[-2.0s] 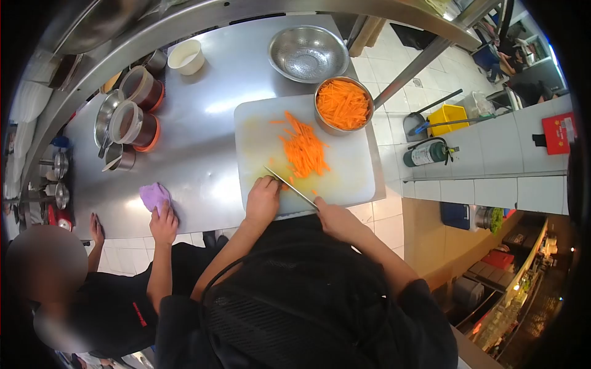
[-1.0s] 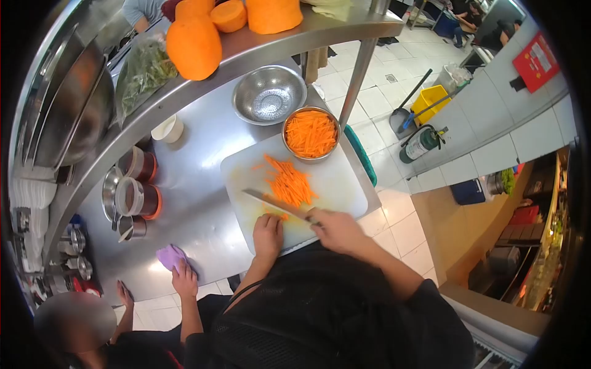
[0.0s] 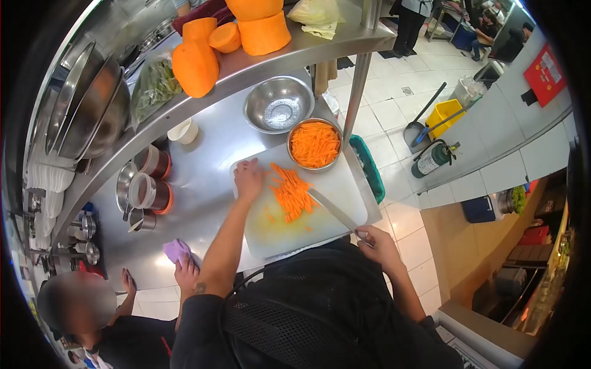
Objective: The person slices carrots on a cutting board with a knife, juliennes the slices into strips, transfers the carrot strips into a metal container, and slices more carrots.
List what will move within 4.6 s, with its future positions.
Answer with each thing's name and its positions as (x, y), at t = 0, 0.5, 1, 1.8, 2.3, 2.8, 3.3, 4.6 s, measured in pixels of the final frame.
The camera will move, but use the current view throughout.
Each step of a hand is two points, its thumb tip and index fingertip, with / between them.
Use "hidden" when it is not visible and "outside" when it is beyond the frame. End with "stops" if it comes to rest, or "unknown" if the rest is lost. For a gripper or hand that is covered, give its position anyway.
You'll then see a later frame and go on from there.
steel cleaver knife: (336, 212) (304, 191) (322, 202) (313, 224) (307, 226) (335, 194) (355, 192) (343, 214)
bunch of julienned carrot strips: (292, 194) (292, 194) (292, 194) (277, 198) (273, 186) (319, 136) (323, 135) (314, 142)
left hand: (259, 164)/(254, 159) (266, 218)/(260, 205) (266, 202)/(262, 192) (307, 200)/(288, 180) (297, 187)/(288, 177) (323, 130)/(318, 127) (326, 145)/(318, 121) (282, 184)/(283, 175)
right hand: (359, 241)/(359, 229) (332, 211)/(326, 199) (341, 222)/(338, 213) (321, 236)/(317, 233) (316, 233)/(312, 231) (346, 213)/(343, 210) (365, 222)/(364, 211) (357, 233)/(353, 230)

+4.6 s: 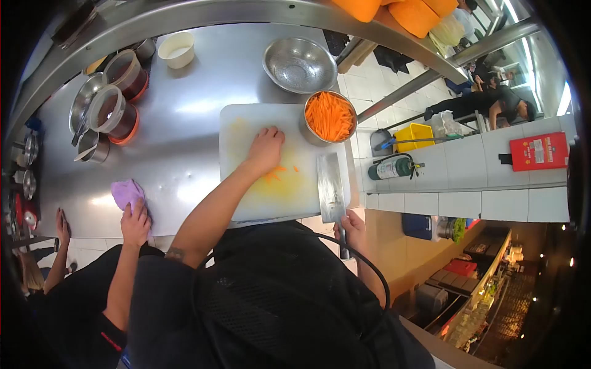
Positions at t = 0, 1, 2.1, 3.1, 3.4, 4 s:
steel cleaver knife: (331, 192) (326, 182) (381, 149) (402, 153) (410, 165) (427, 176)
left hand: (278, 144)/(280, 136) (312, 151)/(320, 138) (345, 141)/(342, 110) (389, 199)/(399, 166) (375, 177)/(379, 151) (368, 176)/(372, 159)
right hand: (341, 214)/(336, 211) (344, 204)/(336, 201) (375, 196)/(379, 172) (383, 205)/(396, 181) (390, 206)/(406, 191) (409, 208)/(418, 194)

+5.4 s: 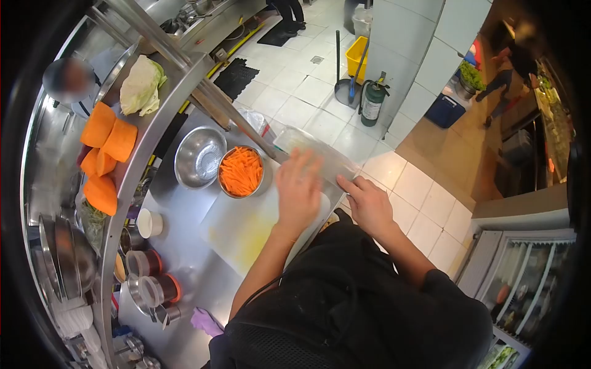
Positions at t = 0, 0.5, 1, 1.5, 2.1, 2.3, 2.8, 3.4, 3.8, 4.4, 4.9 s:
steel cleaver knife: (323, 161) (350, 173) (359, 167) (299, 217) (265, 219) (263, 216) (263, 213) (268, 212) (268, 215) stops
large peeled carrot chunk: (101, 195) (101, 195) (101, 195) (101, 195) (101, 195) (101, 195) (101, 195) (122, 217) (265, 243) (266, 243) (269, 235)
left hand: (313, 178)/(305, 148) (338, 177)/(330, 147) (307, 174)/(302, 153) (212, 317)/(198, 321) (211, 325)/(209, 326) (210, 325)/(209, 326) (202, 290)/(186, 293) (133, 218)/(86, 199) (273, 243)/(247, 238) (263, 245)/(255, 237) (273, 234)/(255, 231)
right hand: (350, 196)/(341, 176) (386, 203)/(374, 189) (369, 192)/(370, 184) (328, 214)/(314, 208) (290, 224)/(282, 215) (294, 223)/(285, 214) (296, 220)/(286, 213) (293, 217)/(288, 211) (297, 217)/(286, 210) stops

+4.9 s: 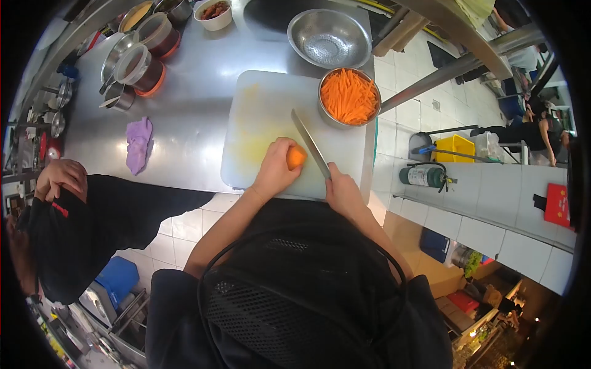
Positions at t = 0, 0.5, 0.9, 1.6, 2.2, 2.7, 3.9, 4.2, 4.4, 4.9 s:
steel cleaver knife: (312, 146) (302, 160) (304, 161) (285, 135) (319, 161) (355, 166) (342, 172) (327, 168) (327, 171) (304, 144)
large peeled carrot chunk: (295, 157) (296, 158) (297, 159) (294, 160) (294, 158) hidden (288, 155) (305, 166) stops
small carrot trimmings: hidden hidden hidden (328, 123) (328, 123) (345, 118) hidden hidden hidden hidden
left hand: (299, 161)/(292, 140) (297, 166)/(294, 147) (297, 165)/(294, 145) (297, 167)/(293, 148) (300, 168)/(293, 148) (309, 129)/(309, 114) (283, 151)/(290, 141) (304, 165)/(301, 154) stops
right hand: (328, 179)/(330, 165) (336, 199)/(333, 184) (338, 202)/(334, 186) (318, 171)/(315, 160) (346, 197)/(346, 187) (360, 207)/(364, 192) (356, 204)/(357, 193) (348, 200)/(351, 193) (350, 204)/(353, 195) (323, 176)/(326, 171)

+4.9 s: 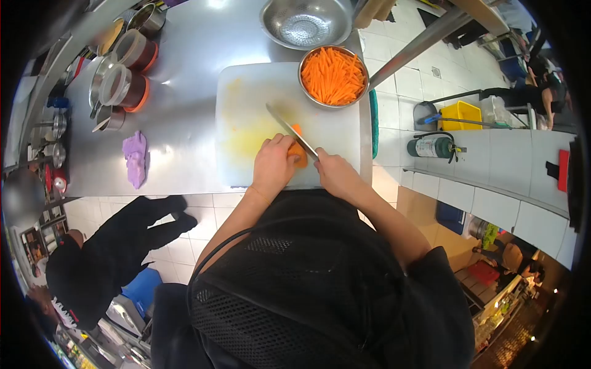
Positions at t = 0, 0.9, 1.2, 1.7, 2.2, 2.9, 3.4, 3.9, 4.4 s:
steel cleaver knife: (294, 133) (285, 124) (311, 128) (319, 160) (316, 162) (287, 127) (305, 145) (292, 143) (276, 145)
large peeled carrot chunk: (297, 153) (297, 154) (294, 153) (297, 154) (298, 155) (297, 155) (260, 150) (277, 161) (279, 159)
left hand: (295, 155)/(292, 142) (296, 154)/(292, 142) (294, 155)/(289, 141) (294, 153)/(294, 144) (294, 153)/(293, 144) (293, 154)/(293, 144) (266, 159)/(256, 141) (279, 160)/(275, 150) (278, 162)/(275, 152)
right hand: (318, 163)/(320, 158) (306, 153)/(312, 151) (331, 163)/(336, 157) (345, 196)/(348, 189) (342, 197)/(346, 190) (314, 161)/(312, 154) (326, 176)/(329, 172) (322, 174)/(322, 168) (307, 177)/(307, 171)

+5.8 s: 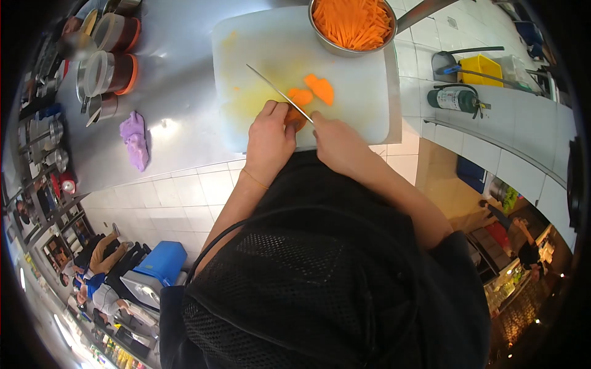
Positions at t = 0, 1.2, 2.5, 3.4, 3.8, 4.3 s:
steel cleaver knife: (282, 94) (281, 89) (267, 133) (229, 92) (291, 100) (425, 154)
large peeled carrot chunk: (295, 118) (269, 109) (246, 101) (244, 111) (247, 105) (247, 105)
small carrot scrap: hidden hidden hidden (233, 86) (292, 87) (425, 104)
left hand: (293, 119)/(290, 107) (277, 122)/(251, 93) (250, 118)/(234, 105) (252, 116)/(233, 106) (269, 130)/(253, 106) (408, 154)/(435, 120)
right hand: (317, 131)/(319, 126) (311, 125)/(315, 116) (302, 172)/(296, 143) (259, 114)/(257, 92) (319, 140)/(324, 109) (416, 187)/(432, 168)

